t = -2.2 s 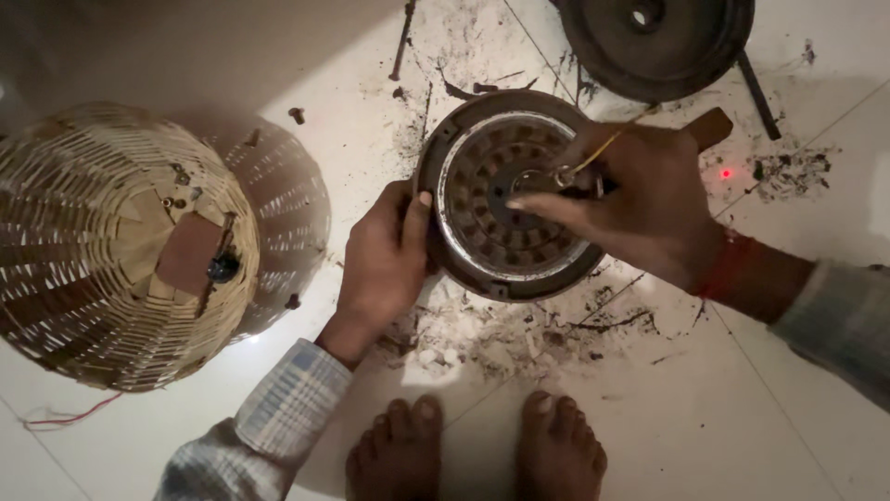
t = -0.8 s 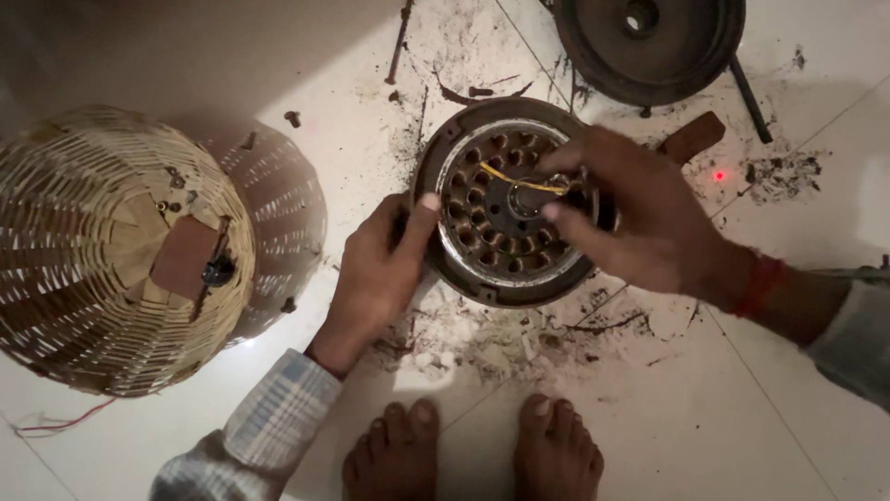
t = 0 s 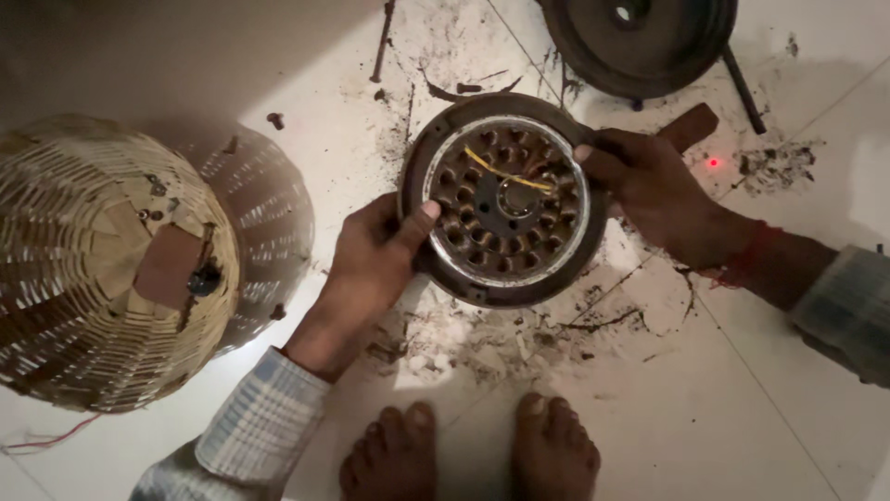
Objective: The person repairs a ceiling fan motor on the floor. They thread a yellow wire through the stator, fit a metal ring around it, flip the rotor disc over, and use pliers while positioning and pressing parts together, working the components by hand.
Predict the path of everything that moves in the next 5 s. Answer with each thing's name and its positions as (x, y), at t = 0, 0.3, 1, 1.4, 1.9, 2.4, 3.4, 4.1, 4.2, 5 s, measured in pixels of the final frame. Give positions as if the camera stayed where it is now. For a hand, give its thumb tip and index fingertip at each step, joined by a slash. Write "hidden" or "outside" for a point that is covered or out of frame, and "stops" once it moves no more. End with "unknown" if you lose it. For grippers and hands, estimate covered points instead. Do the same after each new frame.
round fan motor body with stator and yellow wire: (503, 199) (492, 190) (491, 173) (493, 171) (492, 173) (491, 173) (500, 179) hidden hidden hidden
rusty round metal motor cover: (637, 17) (637, 17) (637, 17) (637, 17) (637, 9) (636, 8) outside (548, 98) (513, 121) (530, 152)
left hand: (433, 203)/(436, 209) (419, 190)/(419, 194) (417, 171)/(415, 169) (420, 168)/(417, 173) (506, 196)/(485, 130) (514, 173)/(496, 135) (533, 135)/(546, 107) (495, 167)/(507, 147) (489, 175)/(501, 152) (394, 165)/(413, 136)
right hand: (577, 148)/(565, 164) (579, 147)/(562, 155) (574, 138)/(560, 145) (580, 134)/(566, 140) (615, 112)/(624, 70) (642, 97)/(642, 53) outside outside outside/(586, 15) (657, 51)/(589, 81)

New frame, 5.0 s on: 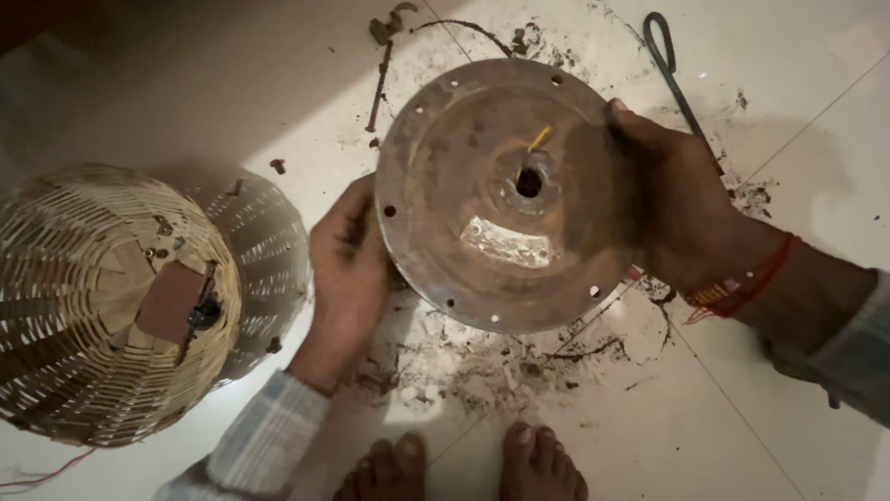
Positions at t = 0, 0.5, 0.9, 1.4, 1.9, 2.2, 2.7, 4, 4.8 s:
rusty round metal motor cover: (510, 195) (496, 201) (492, 200) (485, 206) (493, 207) (500, 195) (498, 199) (489, 203) (485, 202)
left hand: (387, 204)/(405, 177) (380, 195)/(393, 197) (388, 206)/(392, 202) (387, 205)/(379, 198) (378, 202)/(389, 184) (382, 206)/(386, 160) (398, 236)/(394, 200) (423, 162)/(436, 126) (399, 219)/(379, 181)
right hand: (621, 106)/(564, 130) (589, 119)/(542, 142) (569, 146)/(543, 163) (566, 163)/(550, 163) (583, 171)/(572, 172) (602, 172)/(587, 163) (593, 152)/(574, 144) (579, 245)/(574, 242) (584, 207)/(590, 199)

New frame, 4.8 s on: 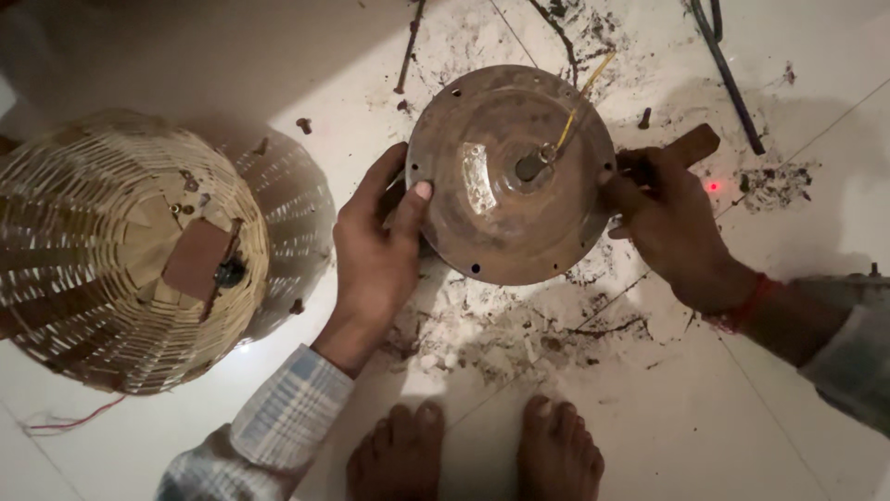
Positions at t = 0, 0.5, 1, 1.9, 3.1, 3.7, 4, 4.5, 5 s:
rusty round metal motor cover: (510, 174) (509, 179) (515, 189) (514, 200) (520, 192) (506, 186) (508, 185) (496, 186) (499, 185)
small dark screw: (635, 159) (635, 159) (635, 159) (635, 159) (635, 159) (635, 159) (635, 159) (635, 159) (643, 116)
left hand: (423, 188)/(403, 149) (422, 193)/(400, 142) (426, 193)/(404, 143) (421, 201)/(402, 158) (433, 195)/(414, 155) (416, 195)/(404, 160) (343, 174)/(329, 149) (410, 193)/(398, 178) (413, 193)/(404, 177)
right hand: (612, 184)/(617, 176) (597, 153)/(586, 111) (587, 96)/(559, 98) (586, 110)/(567, 106) (608, 87)/(599, 80) (548, 361)/(524, 339) (557, 329)/(537, 311) (649, 190)/(665, 147) (647, 121)/(651, 110)

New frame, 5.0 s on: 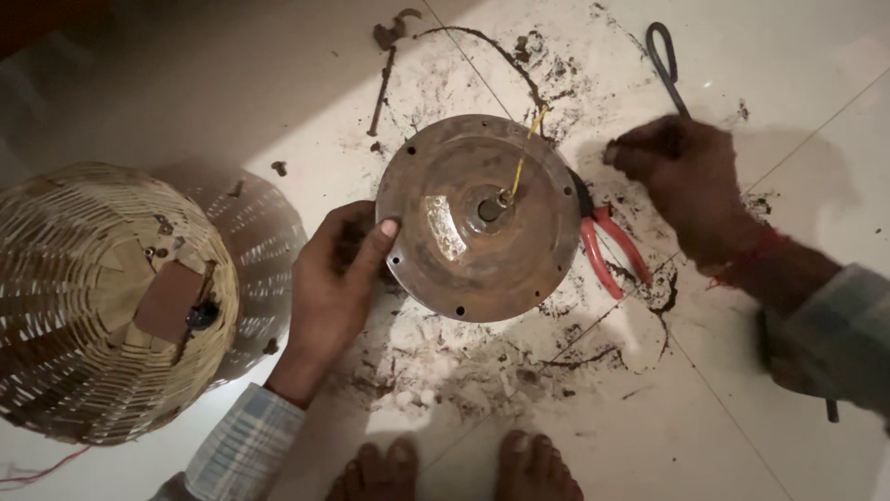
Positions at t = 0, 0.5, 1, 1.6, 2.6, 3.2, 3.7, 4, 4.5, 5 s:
round fan motor body with stator and yellow wire: hidden hidden hidden hidden hidden hidden (423, 252) (430, 252) (439, 247) (445, 245)
rusty round metal motor cover: (477, 217) (476, 219) (479, 216) (481, 214) (489, 211) (496, 192) (495, 170) (499, 163) (504, 161) (510, 158)
left hand: (389, 228)/(383, 212) (390, 229)/(382, 210) (391, 227)/(383, 212) (393, 227)/(385, 210) (398, 228)/(388, 216) (402, 262)/(402, 251) (398, 298)/(408, 278) (411, 310)/(423, 279) (432, 294)/(444, 235) (448, 296)/(452, 231)
right hand: (616, 153)/(620, 143) (588, 170)/(585, 152) (505, 330)/(495, 307) (489, 326)/(471, 304) (502, 332)/(470, 303) (501, 321)/(478, 296) (495, 278)/(501, 255) (487, 270)/(495, 255) (474, 256)/(473, 238) (475, 254)/(474, 233)

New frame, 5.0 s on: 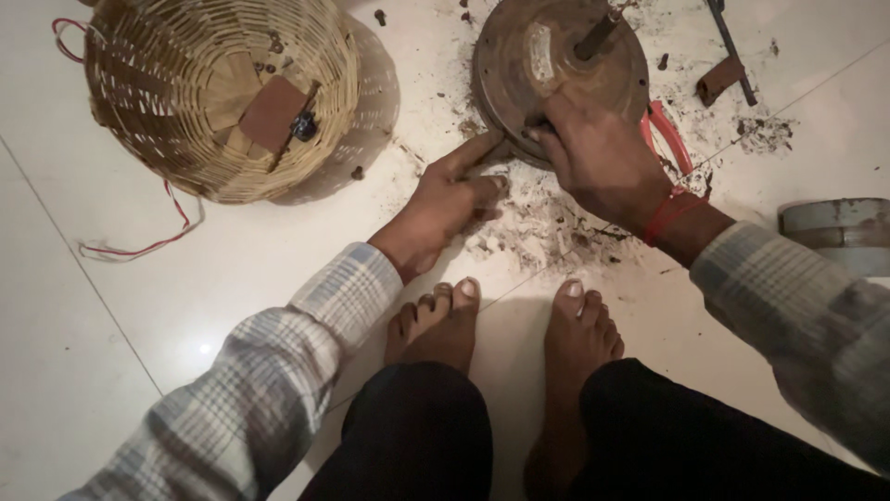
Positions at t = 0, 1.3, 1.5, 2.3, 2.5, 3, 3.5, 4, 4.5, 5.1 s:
round fan motor body with stator and yellow wire: (502, 135) (501, 139) (496, 130) (521, 108) (524, 112) (497, 119) (498, 128) stops
rusty round metal motor cover: (563, 72) (560, 71) (558, 70) (559, 49) (559, 53) (563, 64) stops
left hand: (497, 188)/(501, 136) (493, 158)/(502, 140) (489, 131)/(517, 140) (503, 130)/(519, 98) (497, 140)/(519, 99) (497, 163)/(503, 120) (488, 160)/(491, 114) (489, 158)/(491, 114) (488, 162)/(488, 118) (491, 153)/(489, 109)
right hand: (536, 135)/(536, 116) (542, 138)/(549, 113) (531, 142)/(535, 120) (554, 100)/(561, 72) (556, 99)/(563, 75) (536, 124)/(536, 110) (529, 128)/(533, 113) (538, 129)/(528, 116) (537, 132)/(532, 123) (517, 122)/(525, 114)

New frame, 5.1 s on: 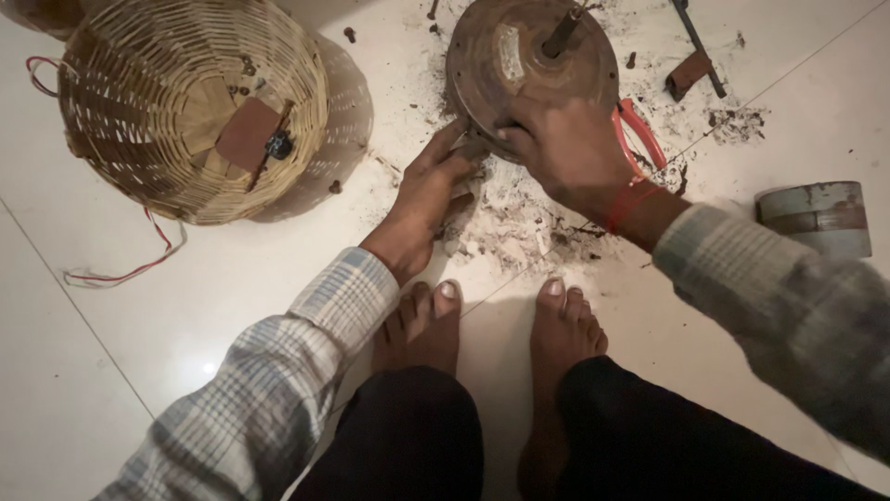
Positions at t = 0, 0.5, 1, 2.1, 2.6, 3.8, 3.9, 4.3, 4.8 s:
rusty round metal motor cover: (534, 74) (531, 79) (524, 102) (529, 107) (526, 104) (526, 109) (525, 112) (520, 120) (522, 142)
left hand: (470, 158)/(467, 115) (447, 135)/(453, 129) (461, 140)/(457, 164) (460, 141)/(459, 174) (459, 135)/(457, 158) (463, 110)/(427, 76) (493, 95)/(465, 46) (494, 66)/(496, 27) (469, 63)/(446, 97)
right hand: (492, 127)/(499, 118) (511, 152)/(496, 127) (523, 172)/(479, 145) (522, 211)/(490, 173) (516, 203)/(496, 179) (607, 118)/(616, 105) (606, 122)/(607, 108) (579, 54)/(577, 61) (558, 68)/(545, 109)

